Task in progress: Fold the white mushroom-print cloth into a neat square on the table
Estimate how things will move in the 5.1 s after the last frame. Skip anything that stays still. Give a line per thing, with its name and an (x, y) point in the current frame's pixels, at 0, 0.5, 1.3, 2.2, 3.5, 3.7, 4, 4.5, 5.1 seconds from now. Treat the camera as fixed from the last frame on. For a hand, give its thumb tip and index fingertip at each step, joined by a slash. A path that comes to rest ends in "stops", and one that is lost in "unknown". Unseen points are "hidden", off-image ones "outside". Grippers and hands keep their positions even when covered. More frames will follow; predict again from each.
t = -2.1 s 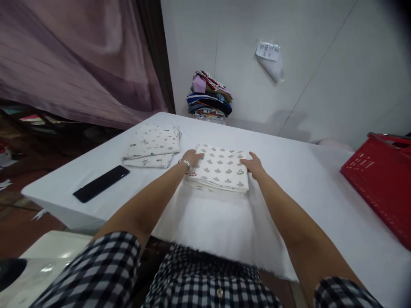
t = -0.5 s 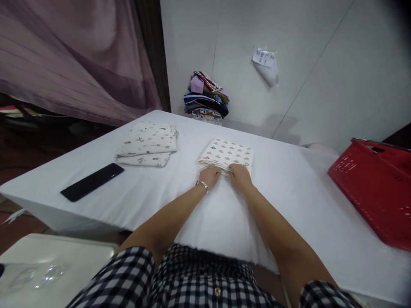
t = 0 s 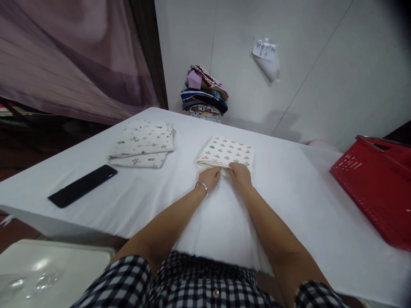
left hand: (219, 172)/(221, 171) (219, 170)/(219, 171) (215, 172)/(218, 169) (204, 171)/(207, 168) (218, 172)/(218, 176) (220, 170)/(220, 172) (219, 169)/(220, 171) (207, 168)/(209, 168) (200, 164)/(199, 162)

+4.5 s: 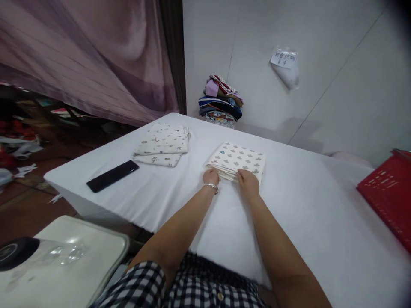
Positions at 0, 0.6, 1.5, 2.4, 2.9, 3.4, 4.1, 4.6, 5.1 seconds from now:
left hand: (216, 170)/(219, 171) (210, 166)/(209, 164) (208, 169)/(209, 168) (212, 167)/(212, 168) (212, 167)/(212, 168) (222, 174)/(222, 173) (221, 174)/(222, 175) (224, 175)/(225, 176) (227, 180)/(226, 180)
right hand: (238, 173)/(236, 171) (238, 173)/(236, 171) (235, 172)/(234, 170) (225, 175)/(225, 166) (228, 171)/(226, 164) (228, 170)/(224, 164) (228, 168)/(225, 163) (229, 169)/(225, 163) (228, 171)/(224, 168)

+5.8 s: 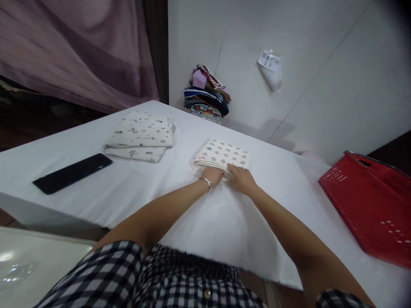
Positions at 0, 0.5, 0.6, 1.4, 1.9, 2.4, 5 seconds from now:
left hand: (224, 174)/(222, 173) (223, 175)/(222, 175) (224, 176)/(225, 176) (226, 180)/(226, 182) stops
right hand: (230, 180)/(228, 164) (233, 174)/(227, 164) (234, 173)/(227, 163) (233, 174)/(227, 164) (238, 180)/(229, 165) (239, 183)/(229, 170) (221, 176)/(217, 173)

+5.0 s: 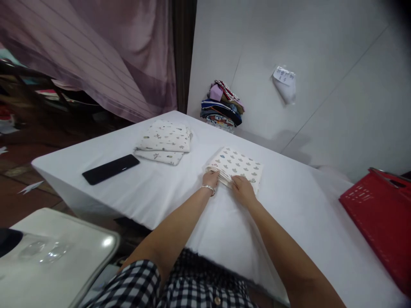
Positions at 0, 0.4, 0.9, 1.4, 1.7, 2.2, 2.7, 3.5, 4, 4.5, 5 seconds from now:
right hand: (233, 183)/(230, 179) (233, 184)/(229, 179) (227, 176)/(226, 171) (219, 185)/(217, 173) (219, 185)/(217, 172) (219, 185)/(217, 172) (218, 184)/(217, 171) (214, 183)/(214, 170) (259, 186)/(257, 187) (252, 186)/(252, 189) (253, 184)/(252, 189)

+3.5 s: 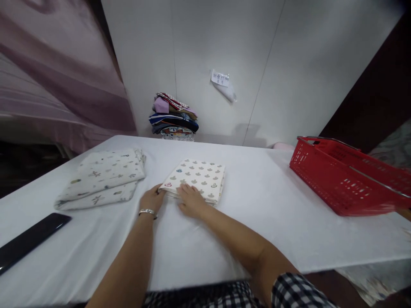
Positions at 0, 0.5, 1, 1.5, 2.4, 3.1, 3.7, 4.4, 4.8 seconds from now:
left hand: (163, 191)/(163, 185) (215, 191)/(213, 190) (218, 194)/(216, 196) (218, 202)/(217, 196) (175, 186)/(176, 179) (172, 182)/(165, 180) (182, 207)/(184, 210) (189, 202)/(191, 201) (187, 202)/(187, 202)
right hand: (181, 203)/(177, 189) (226, 185)/(225, 187) (221, 188)/(222, 191) (221, 186)/(221, 191) (203, 198)/(200, 190) (219, 182)/(220, 178) (192, 199)/(191, 190) (193, 193)/(193, 190) (194, 194)/(193, 192)

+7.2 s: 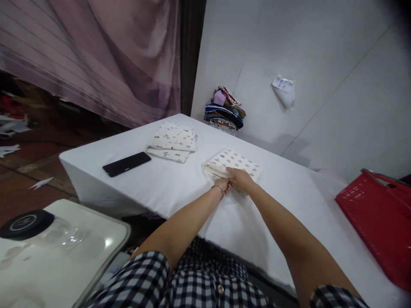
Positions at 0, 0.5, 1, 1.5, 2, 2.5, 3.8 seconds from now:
left hand: (233, 177)/(232, 179) (230, 182)/(229, 184) (225, 184)/(227, 182) (222, 180)/(222, 180) (221, 182)/(221, 182) (212, 173)/(213, 174) (207, 165)/(211, 161)

